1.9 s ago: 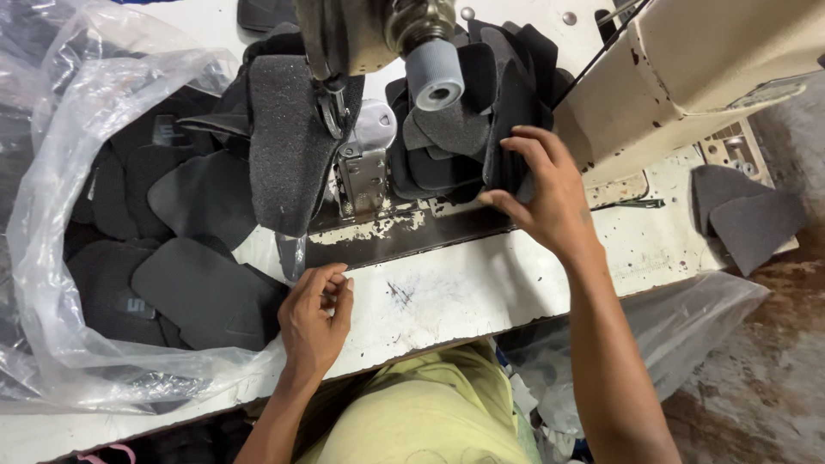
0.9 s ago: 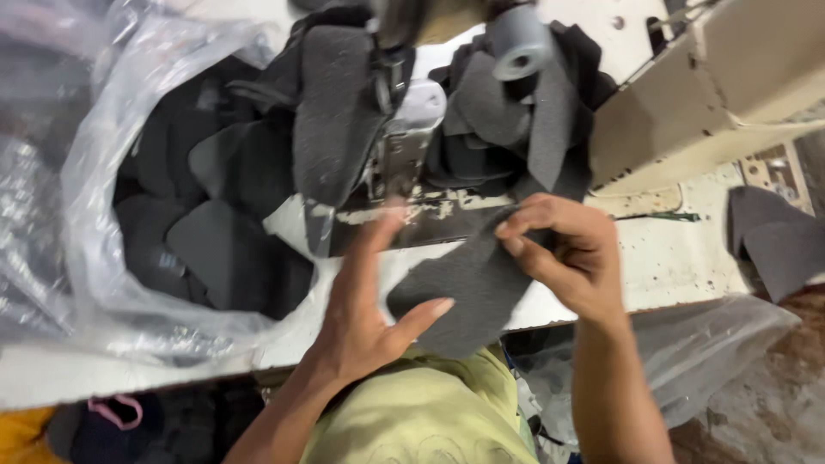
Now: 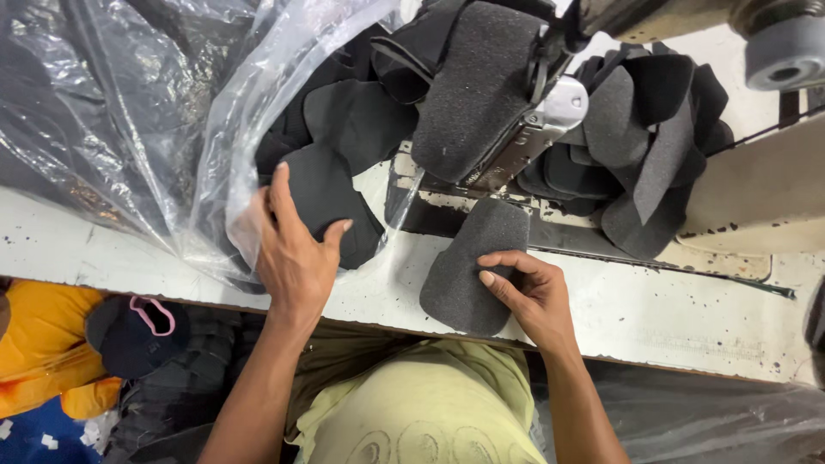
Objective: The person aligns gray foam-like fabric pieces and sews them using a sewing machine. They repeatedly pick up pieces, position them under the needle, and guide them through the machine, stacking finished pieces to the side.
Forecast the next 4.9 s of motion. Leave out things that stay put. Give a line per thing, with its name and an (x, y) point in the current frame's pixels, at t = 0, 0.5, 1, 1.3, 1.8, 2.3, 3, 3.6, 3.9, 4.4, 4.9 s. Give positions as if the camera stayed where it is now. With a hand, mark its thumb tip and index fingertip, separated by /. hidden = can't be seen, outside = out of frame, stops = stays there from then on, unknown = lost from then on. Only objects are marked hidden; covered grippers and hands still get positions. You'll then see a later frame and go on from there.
gray foam piece: (474, 267) (487, 283) (498, 277) (562, 267) (622, 239) (579, 226) (511, 243) (501, 250) (500, 251) stops
black fabric shoe tongue with logo: (329, 204) (450, 246) (444, 248) (492, 265) (503, 262) (486, 258) (476, 246) (478, 222) (475, 222) (481, 220) (481, 219)
left hand: (347, 227)/(283, 171) (455, 280)/(468, 265) (448, 276)/(447, 249) (442, 276)/(431, 232) (468, 290)/(471, 226) (464, 284)/(475, 251) (458, 253)/(465, 255) (470, 264)/(469, 259) (470, 269)/(472, 259) (472, 282)/(462, 221) (471, 285)/(463, 222)
right hand: (485, 278)/(482, 264) (485, 285)/(479, 269) (495, 270)/(501, 265) (555, 281)/(560, 275) (602, 246)/(606, 240) (573, 250)/(582, 236) (507, 262)/(513, 246) (497, 267)/(501, 253) (494, 268)/(501, 252) (504, 257)/(529, 215) (515, 249)/(540, 210)

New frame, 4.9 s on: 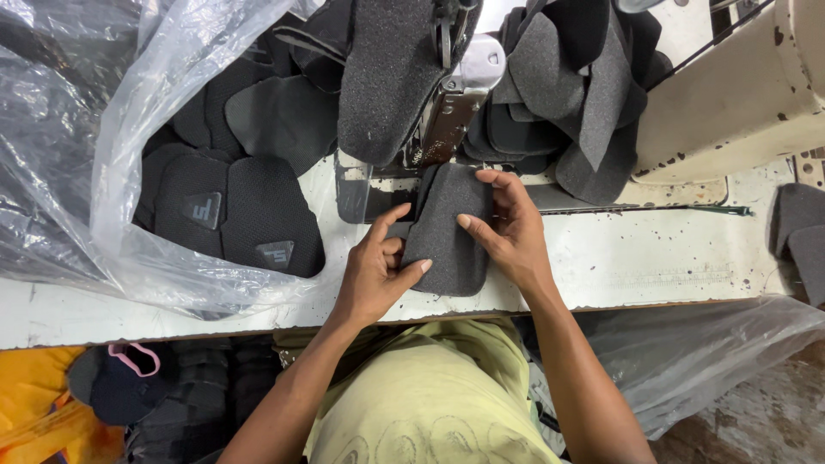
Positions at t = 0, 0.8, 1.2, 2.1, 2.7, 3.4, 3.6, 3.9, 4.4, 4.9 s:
gray foam piece: (449, 231) (447, 233) (441, 249) (425, 225) (415, 129) (416, 114) (416, 98) (407, 81) (398, 72) (394, 44)
black fabric shoe tongue with logo: (424, 197) (419, 205) (404, 204) (347, 198) (331, 116) hidden hidden hidden hidden hidden
left hand: (426, 264)/(406, 204) (422, 271)/(414, 232) (426, 290)/(423, 255) (420, 281)/(425, 232) (439, 205)/(408, 121) (417, 171)/(394, 78) (402, 159)/(398, 63) (379, 141)/(391, 56) (364, 136)/(377, 56) (363, 109)/(369, 16)
right hand: (460, 220)/(477, 177) (470, 249)/(472, 218) (466, 252)/(467, 226) (488, 229)/(478, 209) (475, 109)/(480, 94) (468, 79)/(475, 49) (468, 70)/(476, 43) (548, 93)/(588, 55) outside outside

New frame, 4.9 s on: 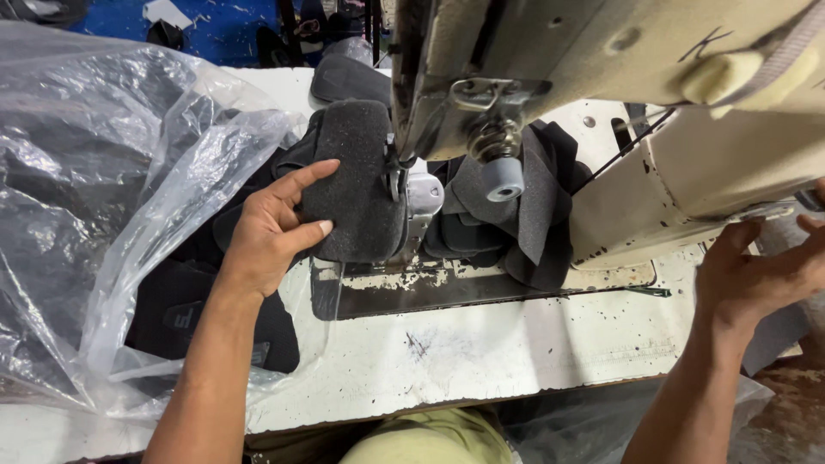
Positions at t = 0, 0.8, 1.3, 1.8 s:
gray foam piece: (353, 183) (344, 176) (341, 174) (324, 205)
left hand: (331, 232)/(333, 165) (322, 227)/(320, 162) (325, 223)/(319, 163) (341, 255)/(336, 221)
right hand: (763, 234)/(801, 217) (767, 225)/(797, 203) (771, 220)/(797, 205) (763, 214)/(793, 201)

